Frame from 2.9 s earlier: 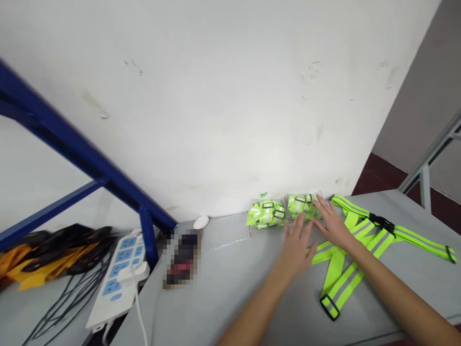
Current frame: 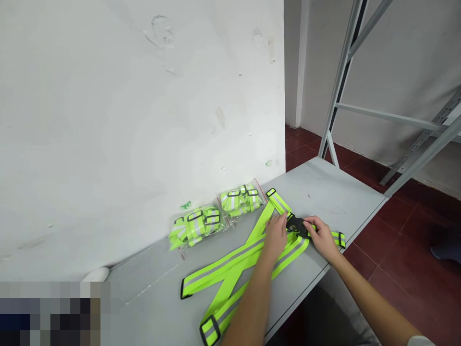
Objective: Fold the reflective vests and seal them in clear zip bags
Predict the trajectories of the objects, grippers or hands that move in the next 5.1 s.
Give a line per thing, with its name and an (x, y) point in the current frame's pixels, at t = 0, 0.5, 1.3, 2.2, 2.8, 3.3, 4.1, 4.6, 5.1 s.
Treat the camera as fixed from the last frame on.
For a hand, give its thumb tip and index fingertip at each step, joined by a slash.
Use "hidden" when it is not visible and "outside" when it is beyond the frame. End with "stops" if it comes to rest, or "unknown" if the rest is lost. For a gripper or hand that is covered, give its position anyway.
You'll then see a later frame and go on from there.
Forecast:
neon green reflective strap vest: (258, 252) (260, 246) (268, 248) (257, 253) (272, 256) (265, 260) (261, 261) (269, 260) (262, 263)
left hand: (284, 220)/(289, 214) (288, 222)/(285, 208) (313, 237)/(320, 237) (289, 236)/(286, 222) (252, 235)/(249, 240) (231, 266)/(225, 262) (266, 256)/(264, 235) (272, 245)/(272, 230) (306, 226)/(296, 215)
right hand: (304, 222)/(303, 222) (311, 226)/(313, 215) unknown

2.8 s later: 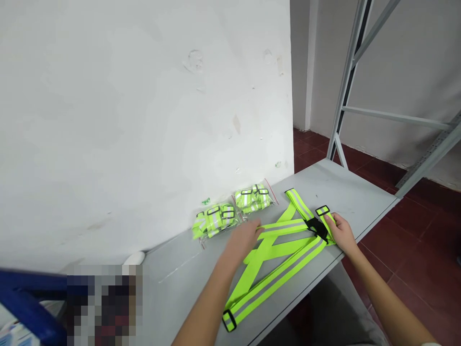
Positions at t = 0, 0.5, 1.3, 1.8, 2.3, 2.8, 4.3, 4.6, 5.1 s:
neon green reflective strap vest: (279, 246) (274, 248) (272, 248) (278, 249) (270, 252) (267, 246) (276, 233) (271, 235) (272, 236)
left hand: (263, 228)/(260, 232) (244, 254)/(238, 250) (275, 248)/(273, 229) (280, 238)/(280, 225) (312, 222)/(303, 213) (309, 206)/(307, 207) (315, 218)/(316, 205) (304, 215)/(301, 199) (308, 219)/(313, 207)
right hand: (324, 216)/(328, 224) (322, 217)/(325, 225) (327, 233)/(328, 227) (329, 220)/(331, 220) (329, 221)/(330, 222) (328, 230)/(325, 224) (317, 208)/(319, 209) (308, 209)/(310, 201) (320, 219)/(313, 215)

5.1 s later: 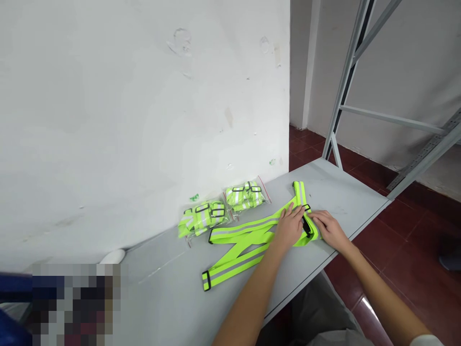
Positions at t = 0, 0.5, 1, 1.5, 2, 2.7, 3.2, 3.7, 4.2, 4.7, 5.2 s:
left hand: (300, 220)/(306, 208) (306, 221)/(310, 216) (312, 232)/(308, 214) (325, 256)/(328, 244) (313, 230)/(315, 223) (303, 218)/(303, 220) (301, 224)/(303, 219) (312, 227)/(311, 212) (311, 239)/(312, 228) (309, 234)/(309, 223) (307, 229)/(309, 226)
right hand: (313, 220)/(306, 216) (312, 232)/(311, 230) (312, 211)/(313, 206) (300, 194)/(303, 190) (299, 191)/(301, 189) (320, 230)/(310, 227) (313, 241)/(303, 232) (314, 241)/(305, 235) (312, 235)/(305, 232) (306, 226)/(305, 228) (314, 236)/(307, 226)

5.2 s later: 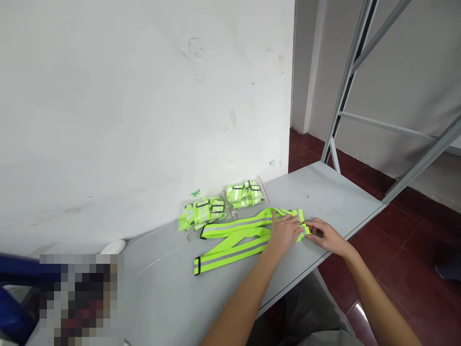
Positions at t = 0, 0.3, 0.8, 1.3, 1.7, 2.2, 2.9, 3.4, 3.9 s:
neon green reflective strap vest: (256, 235) (255, 234) (253, 235) (260, 234) (250, 242) (241, 249) (234, 250) stops
left hand: (303, 228)/(304, 226) (299, 233)/(302, 231) (295, 234)/(299, 231) (301, 249)/(299, 231) (278, 271)/(283, 254) (254, 274)/(248, 252) (241, 281)/(240, 262) (240, 278)/(238, 253) (214, 279)/(223, 257)
right hand: (309, 235)/(302, 226) (303, 241)/(297, 224) (300, 240)/(292, 226) (297, 247)/(294, 240) (285, 270)/(276, 258) (271, 262)/(264, 259) (250, 282)/(250, 261) (254, 266)/(257, 262) (279, 250)/(271, 258)

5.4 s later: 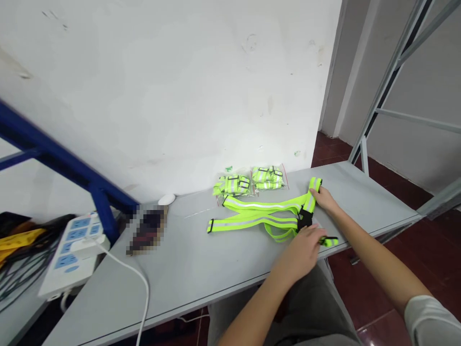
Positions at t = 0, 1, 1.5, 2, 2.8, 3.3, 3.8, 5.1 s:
neon green reflective strap vest: (277, 216) (285, 217) (278, 217) (267, 215) (300, 211) (294, 223) (298, 210) (296, 212)
left hand: (317, 243)/(328, 236) (279, 236)/(280, 216) (264, 230)/(264, 217) (304, 214)/(305, 199) (304, 210)/(300, 198) (296, 205)/(294, 198) (303, 165)/(308, 171) (306, 162)/(304, 163)
right hand: (311, 189)/(309, 191) (304, 198)/(311, 202) (304, 188)/(308, 192) (306, 217)/(309, 213) (338, 208)/(331, 209) (301, 188)/(307, 183) (309, 183)/(312, 174) (344, 203)/(348, 210)

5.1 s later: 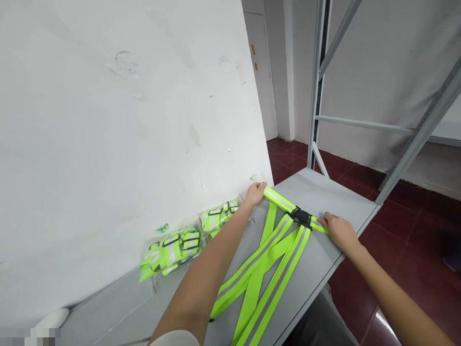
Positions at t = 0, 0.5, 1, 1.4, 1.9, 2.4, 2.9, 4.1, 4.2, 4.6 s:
neon green reflective strap vest: (274, 250) (278, 245) (280, 243) (284, 249) (268, 244) (257, 262) (247, 272) (245, 278) (243, 279) (236, 283)
right hand: (319, 219)/(326, 224) (328, 228)/(334, 231) (338, 227)/(341, 233) (341, 235)/(349, 237) (320, 208)/(317, 209) (298, 220)/(297, 210) (313, 247)/(300, 239) (284, 217)/(292, 215) (283, 215)/(290, 213) (288, 239)/(291, 219)

